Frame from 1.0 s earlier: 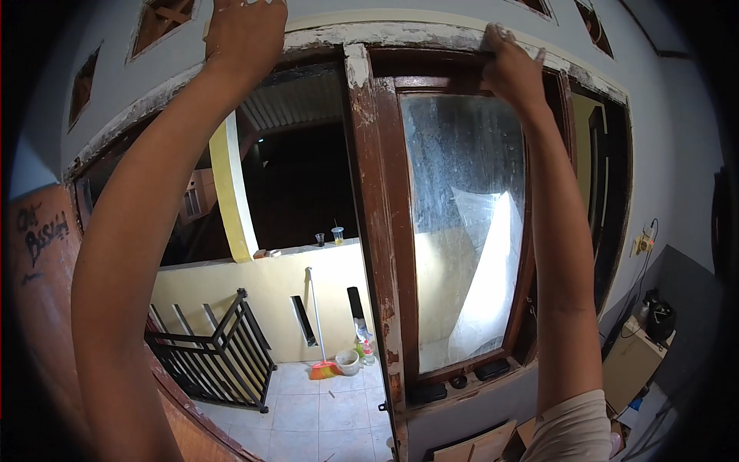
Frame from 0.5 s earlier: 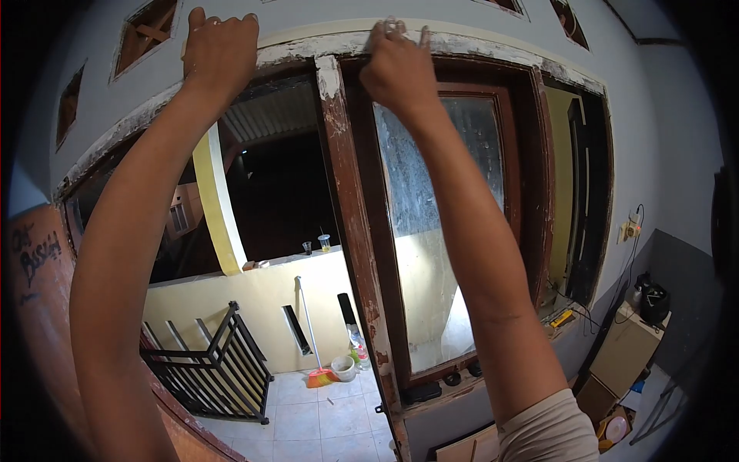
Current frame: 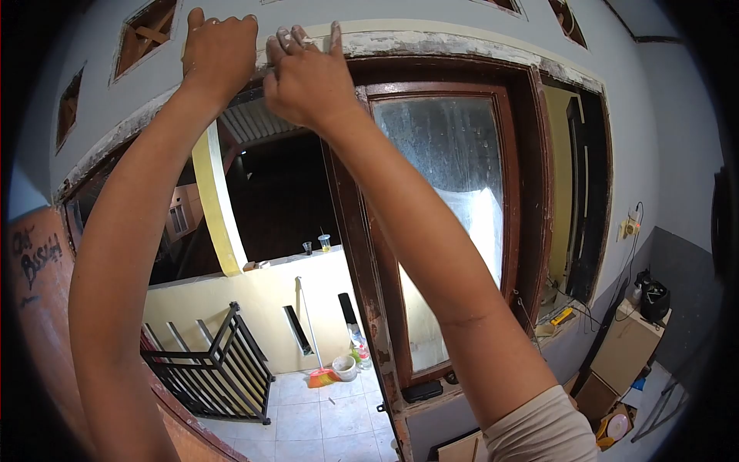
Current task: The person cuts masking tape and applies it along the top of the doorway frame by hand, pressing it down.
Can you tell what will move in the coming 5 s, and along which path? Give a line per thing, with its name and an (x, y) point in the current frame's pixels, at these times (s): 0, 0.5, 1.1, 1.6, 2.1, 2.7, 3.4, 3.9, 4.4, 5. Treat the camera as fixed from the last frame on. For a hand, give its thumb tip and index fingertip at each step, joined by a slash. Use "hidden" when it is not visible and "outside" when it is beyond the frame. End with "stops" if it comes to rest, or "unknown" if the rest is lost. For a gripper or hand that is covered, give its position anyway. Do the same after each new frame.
roll of beige masking tape: (186, 52) (185, 52) (203, 46) (220, 41) hidden hidden hidden hidden hidden hidden
left hand: (235, 48)/(243, 32) (236, 50)/(243, 30) (237, 42)/(233, 32) (228, 53)/(220, 29) (210, 54)/(197, 45) (202, 47)/(186, 51) (199, 49)/(183, 58) (202, 55)/(192, 57) (199, 64)/(195, 69) (199, 66)/(200, 65)
right hand: (272, 74)/(281, 35) (468, 41)/(482, 30) (281, 73)/(281, 35) (253, 83)/(260, 42) (248, 89)/(260, 40) (241, 97)/(259, 37) (292, 79)/(332, 25) (294, 82)/(330, 26) unknown

